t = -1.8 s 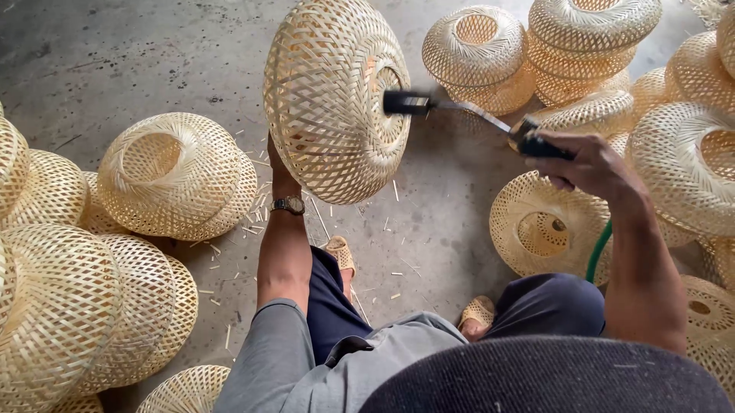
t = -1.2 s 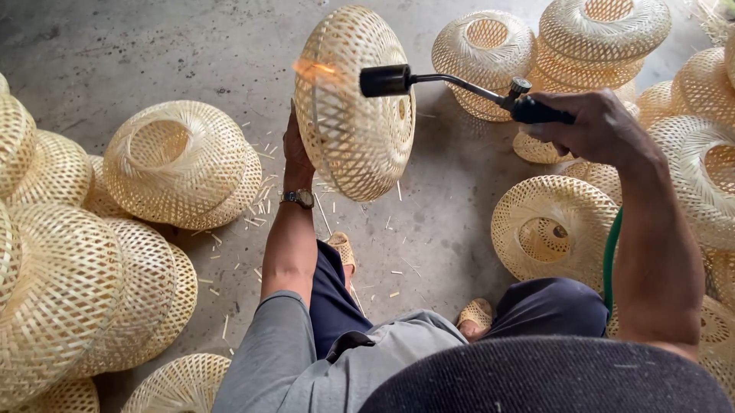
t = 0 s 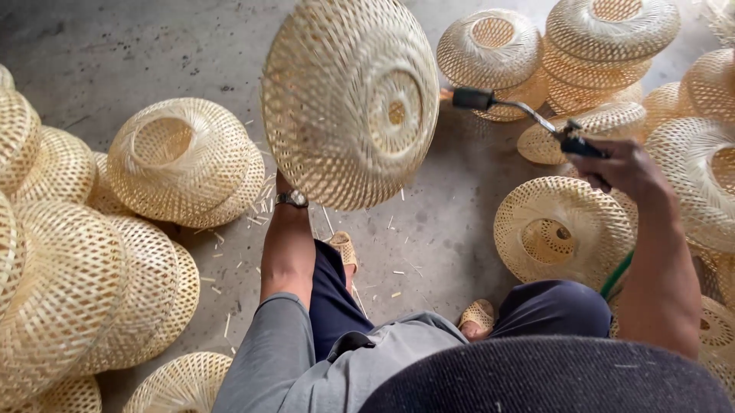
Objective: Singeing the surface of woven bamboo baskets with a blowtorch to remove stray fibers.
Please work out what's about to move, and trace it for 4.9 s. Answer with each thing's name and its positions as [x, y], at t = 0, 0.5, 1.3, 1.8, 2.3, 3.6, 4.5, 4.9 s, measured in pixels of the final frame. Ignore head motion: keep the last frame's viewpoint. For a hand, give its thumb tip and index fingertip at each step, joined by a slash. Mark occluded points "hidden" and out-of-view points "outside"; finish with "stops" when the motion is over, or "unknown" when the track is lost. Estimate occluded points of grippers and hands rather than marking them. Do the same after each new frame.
blowtorch with green hose: [537, 118] [513, 105] [487, 130] [493, 159] [490, 174] [435, 159] [444, 165] [407, 154]
round woven bamboo basket: [350, 101] [362, 110] [338, 94] [229, 95] [132, 132] hidden hidden [152, 112]
round woven bamboo basket: hidden hidden hidden hidden hidden outside outside [654, 409]
left hand: [293, 105]/[314, 99] [302, 104]/[318, 97] [279, 97]/[292, 83] [270, 97]/[228, 51] [186, 153]/[143, 92] [453, 168]/[454, 181] [455, 171]/[455, 182] [423, 163]/[425, 172]
right hand: [575, 162]/[574, 147] [561, 158]/[561, 127] [527, 187]/[533, 158] [540, 188]/[539, 171] [532, 174]/[534, 160] [535, 209]/[578, 196] [546, 410]/outside [591, 396]/outside

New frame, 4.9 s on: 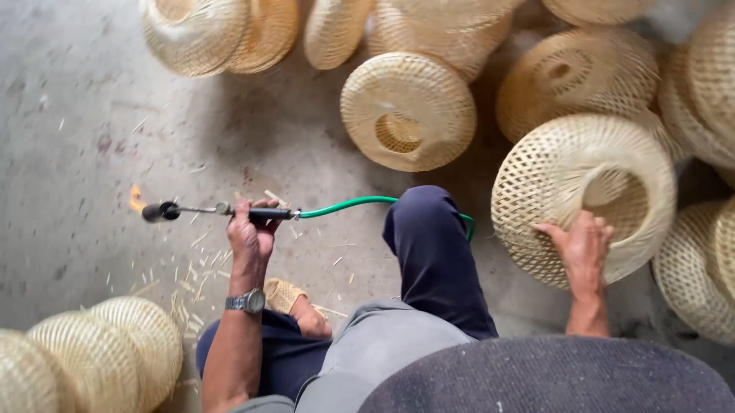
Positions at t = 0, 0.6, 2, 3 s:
blowtorch with green hose: [218, 210] [223, 210] [269, 184] [303, 139]
round woven bamboo basket: [583, 200] [276, 106] [266, 192] [266, 192]
left hand: [239, 201]/[252, 203] [252, 206]/[263, 209] [317, 205]/[312, 213] [221, 212]/[200, 217]
right hand: [537, 229]/[573, 228] [336, 159]/[313, 122] [301, 192]/[297, 173] [334, 154]/[333, 136]

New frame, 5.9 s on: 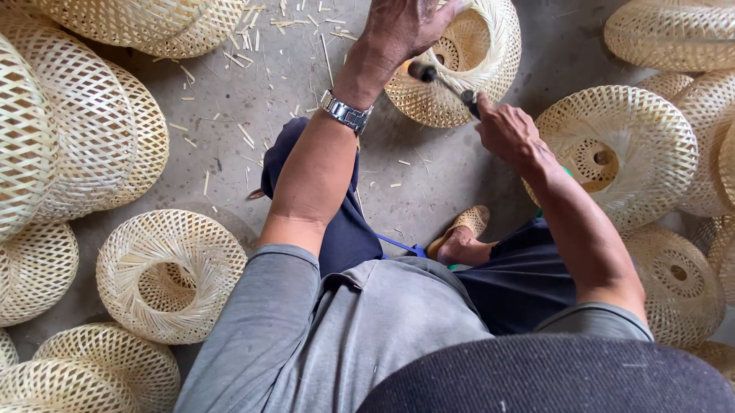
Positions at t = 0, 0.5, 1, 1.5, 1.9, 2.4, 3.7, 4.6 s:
blowtorch with green hose: [452, 88] [443, 66] [467, 9] outside outside [491, 3] [554, 85] [552, 67]
right hand: [477, 130]/[483, 102] [451, 90]/[456, 81] [472, 43]/[484, 32] [499, 34]/[513, 38] [514, 24]/[523, 35] [497, 39]/[507, 45] [555, 130]/[567, 126] [548, 104]/[557, 105]

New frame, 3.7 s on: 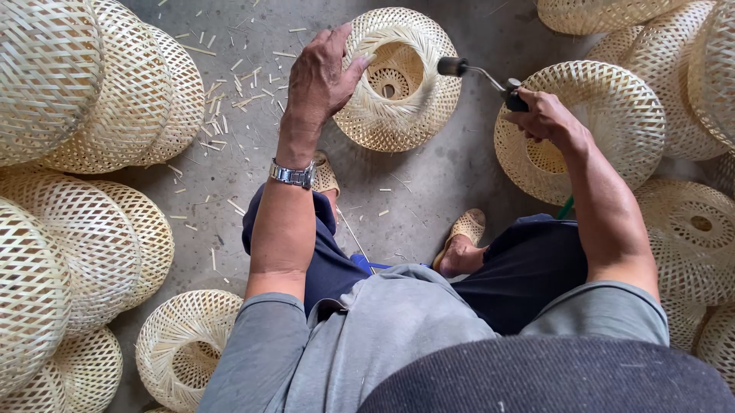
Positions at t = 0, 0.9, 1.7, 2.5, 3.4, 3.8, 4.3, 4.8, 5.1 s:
blowtorch with green hose: [489, 78] [484, 62] [394, 101] [420, 46] [483, 120] [495, 80] [492, 67] [496, 37] [455, 38]
round woven bamboo basket: [394, 79] [394, 79] [394, 79] [394, 79] [394, 79] [384, 72] [373, 76] [373, 61] [386, 77]
left hand: [366, 60]/[347, 26] [363, 65]/[343, 30] [358, 62]/[333, 29] [359, 64]/[335, 31] [364, 97]/[351, 73] [371, 125]/[371, 92] [363, 120]/[368, 100] [357, 104]/[362, 97] [377, 127]/[379, 113]
right hand: [505, 117]/[518, 109] [492, 95]/[503, 93] [416, 122]/[421, 108] [437, 81]/[445, 68] [504, 147]/[508, 137] [501, 115]/[514, 108] [494, 107]/[505, 105] [510, 97]/[516, 70] [490, 102]/[494, 61]

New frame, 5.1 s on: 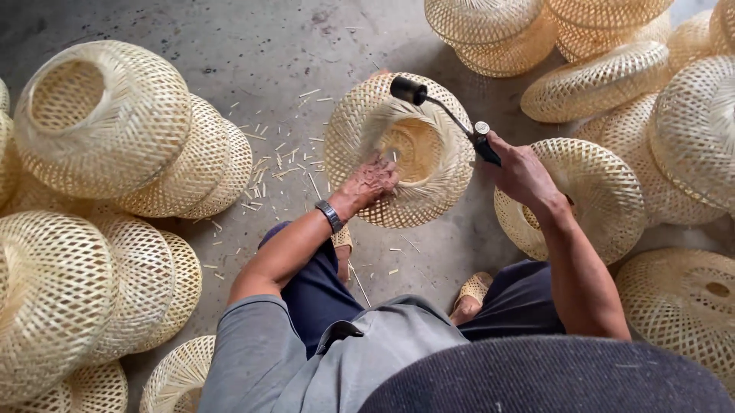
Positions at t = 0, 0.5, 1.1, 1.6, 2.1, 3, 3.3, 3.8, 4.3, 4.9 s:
blowtorch with green hose: [452, 117] [493, 83] [486, 119] [432, 149] [415, 150] [436, 138] [441, 163] [444, 155] stops
round woven bamboo basket: [399, 149] [406, 155] [407, 149] [382, 156] [370, 131] [389, 121] [405, 115] [434, 116] [454, 125] [431, 128]
left hand: [390, 188]/[392, 177] [395, 202]/[399, 190] [405, 192]/[411, 177] [418, 209]/[417, 166] [403, 197]/[397, 186] [402, 185]/[404, 168] [402, 184]/[402, 174] [406, 188]/[407, 178] [407, 197]/[410, 189] [409, 192]/[409, 187]
right hand: [483, 164]/[484, 134] [527, 120]/[536, 107] [518, 166]/[524, 144] [476, 187]/[465, 155] [444, 160]/[446, 152] [466, 146]/[460, 141] [472, 169]/[477, 166] [473, 182]/[477, 168] [462, 193]/[468, 174] [474, 189]/[476, 166]

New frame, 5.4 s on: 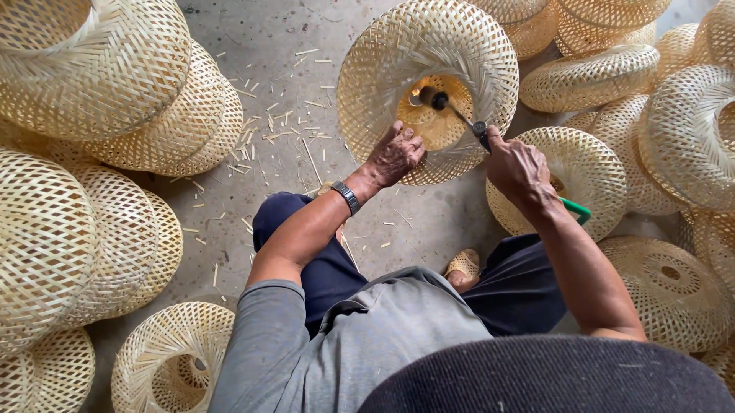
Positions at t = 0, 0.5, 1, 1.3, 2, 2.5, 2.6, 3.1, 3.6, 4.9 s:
blowtorch with green hose: [464, 119] [464, 131] [466, 132] [442, 155] [452, 103] [441, 99] [442, 98] [435, 147] [454, 97] [421, 120]
round woven bamboo basket: [427, 92] [423, 94] [423, 96] [433, 104] [389, 98] [381, 87] [381, 86] [417, 93] [398, 97] [382, 127]
left hand: [415, 154]/[417, 150] [417, 156]/[419, 151] [416, 159]/[417, 155] [420, 165]/[420, 163] [418, 162]/[422, 149] [407, 163]/[402, 153] [406, 163]/[401, 154] [416, 173]/[424, 159] [423, 161]/[433, 145] [416, 161]/[415, 144]
right hand: [497, 149]/[491, 127] [490, 156]/[492, 138] [496, 154]/[494, 139] [459, 176]/[457, 157] [478, 140]/[483, 108] [459, 137]/[463, 105] [466, 126]/[468, 94] [456, 170]/[449, 151] [454, 135]/[470, 104] [438, 164]/[445, 131]

